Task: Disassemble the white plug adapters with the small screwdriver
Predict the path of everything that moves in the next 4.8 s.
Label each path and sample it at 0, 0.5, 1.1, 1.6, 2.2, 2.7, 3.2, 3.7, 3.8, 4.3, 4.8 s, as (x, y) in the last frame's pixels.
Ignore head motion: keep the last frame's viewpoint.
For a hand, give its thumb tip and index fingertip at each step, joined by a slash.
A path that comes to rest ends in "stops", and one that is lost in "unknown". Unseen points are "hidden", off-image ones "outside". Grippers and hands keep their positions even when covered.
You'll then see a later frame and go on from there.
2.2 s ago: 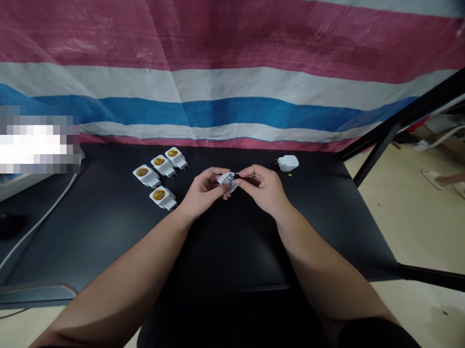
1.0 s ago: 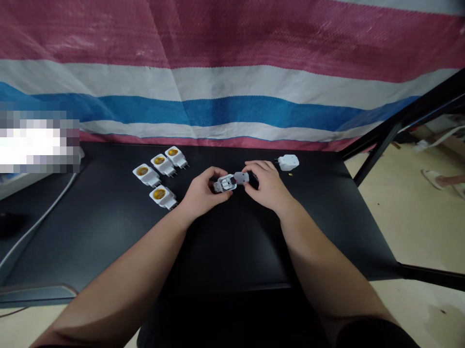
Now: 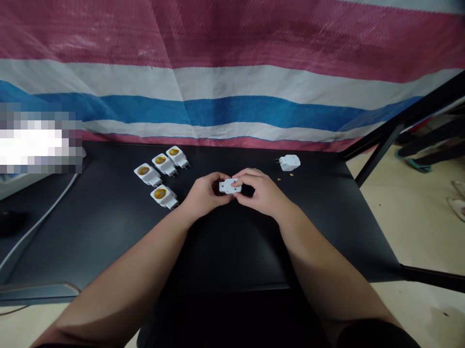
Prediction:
white plug adapter: (230, 187) (231, 187) (288, 181) (294, 188) (288, 190) (299, 188) (298, 180) (302, 178) stops
right hand: (236, 193)/(233, 190) (236, 194)/(234, 191) (287, 188)/(289, 181) (280, 194)/(285, 177) (270, 196)/(275, 185) (293, 192)/(292, 183) (294, 184)/(296, 177) (283, 198)/(274, 187) (286, 199)/(279, 189) (293, 200)/(290, 188) (292, 200)/(289, 188)

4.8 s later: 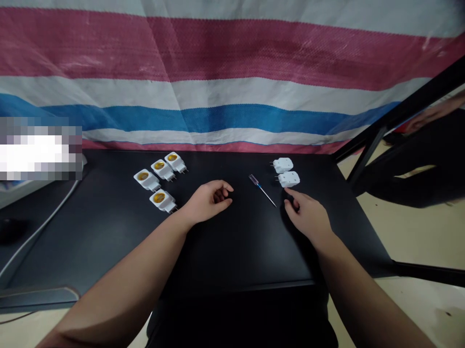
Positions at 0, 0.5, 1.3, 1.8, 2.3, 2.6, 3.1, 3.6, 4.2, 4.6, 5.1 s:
white plug adapter: (163, 201) (163, 201) (203, 218) (231, 190) (239, 200) (241, 204) (242, 204) (240, 205) (243, 206) stops
small screwdriver: (261, 188) (261, 188) (257, 195) (252, 192) (257, 181) (257, 182) (257, 189) (256, 183) (261, 187) (265, 184) (261, 185)
left hand: (231, 201)/(232, 193) (228, 198)/(231, 192) (208, 217)/(209, 212) (235, 198)/(227, 181) (238, 209)/(240, 193) (240, 212)/(247, 197) (240, 212)/(249, 197) (241, 213)/(250, 201) stops
right hand: (288, 201)/(284, 190) (287, 202)/(286, 195) (270, 210)/(263, 205) (256, 195)/(245, 183) (258, 175)/(260, 161) (262, 176)/(265, 173) (258, 181)/(260, 180) (260, 181)/(251, 176) (266, 177)/(256, 181) (270, 172)/(260, 184) (266, 171)/(258, 170)

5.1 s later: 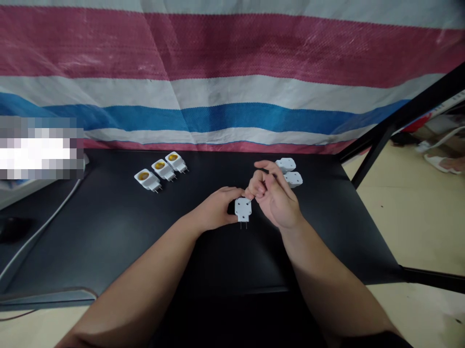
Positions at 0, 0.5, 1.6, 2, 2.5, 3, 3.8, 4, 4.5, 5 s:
small screwdriver: (262, 187) (263, 186) (256, 190) (251, 191) (255, 189) (255, 189) (254, 191) (260, 192) (261, 188) (262, 184)
right hand: (267, 172)/(259, 170) (271, 173)/(257, 176) (255, 184)/(250, 189) (248, 190)/(245, 180) (258, 185)/(254, 184) (263, 182)/(257, 183) (265, 182)/(255, 184) (271, 173)/(255, 196) (275, 170)/(253, 191) (277, 167)/(263, 180)

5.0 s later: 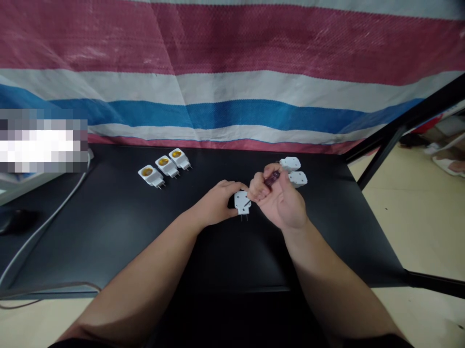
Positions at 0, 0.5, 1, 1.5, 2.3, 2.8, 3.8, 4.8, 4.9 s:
white plug adapter: (243, 202) (241, 203) (242, 202) (241, 204) (243, 205) (243, 207) (242, 203) (224, 174) (225, 174)
small screwdriver: (267, 183) (260, 189) (256, 199) (260, 201) (254, 194) (257, 197) (265, 202) (212, 232) (212, 232)
left hand: (242, 209)/(250, 196) (245, 209)/(248, 200) (246, 209)/(249, 198) (245, 209)/(247, 203) (245, 210)/(246, 204) (246, 211)/(248, 203) (247, 211)/(249, 202) (224, 181)/(226, 162) (226, 182)/(227, 163)
right hand: (284, 166)/(268, 178) (267, 181)/(257, 187) (243, 204)/(248, 197) (268, 183)/(251, 186) (260, 190)/(244, 197) (264, 193)/(251, 193) (272, 184)/(251, 202) (238, 185)/(238, 187) (237, 187)/(237, 182)

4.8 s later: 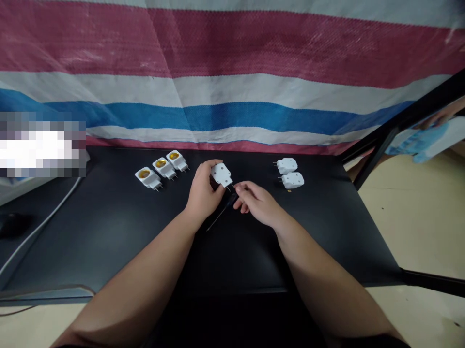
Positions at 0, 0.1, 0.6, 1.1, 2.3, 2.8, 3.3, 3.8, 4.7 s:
white plug adapter: (222, 175) (223, 175) (236, 194) (239, 194) (233, 183) (237, 177) (233, 182) (233, 182) (225, 185)
white adapter back cover: hidden hidden (236, 193) (241, 193) hidden hidden hidden hidden (248, 186)
left hand: (222, 182)/(223, 164) (223, 183)/(225, 164) (237, 203)/(232, 189) (241, 205)/(236, 190) (227, 189)/(239, 173) (239, 192)/(235, 167) (236, 187)/(224, 174) (236, 186)/(225, 175) (234, 178)/(228, 169)
right hand: (236, 186)/(236, 188) (235, 188)/(235, 183) (233, 203)/(233, 187) (241, 202)/(235, 191) (237, 193)/(239, 189) (237, 193)/(246, 186) (246, 186)/(246, 185) (241, 185)/(246, 185) (239, 207)/(239, 204)

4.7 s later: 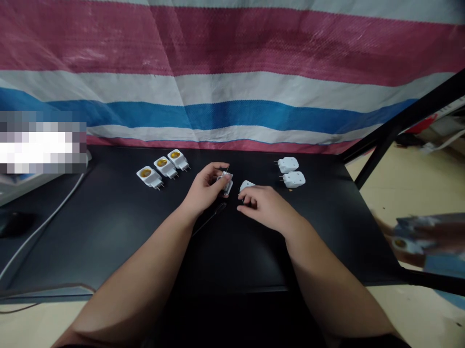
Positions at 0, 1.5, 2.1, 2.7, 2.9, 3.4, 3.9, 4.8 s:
white plug adapter: (226, 184) (225, 186) (226, 185) (233, 191) (235, 194) (236, 193) stops
thin metal plug pin: hidden (239, 196) (237, 200) (244, 183) (243, 180) stops
left hand: (235, 177)/(228, 168) (230, 167)/(227, 172) (225, 167)/(229, 171) (238, 179)/(241, 177) (239, 181)/(242, 180) (240, 181)/(241, 179) (241, 183)/(242, 181) (245, 188)/(244, 178)
right hand: (240, 206)/(240, 203) (244, 202)/(240, 202) (242, 202)/(240, 203) (244, 183)/(247, 182) (239, 184)/(244, 183) (244, 179)/(247, 181) (239, 183)/(247, 185) (243, 185)/(252, 182)

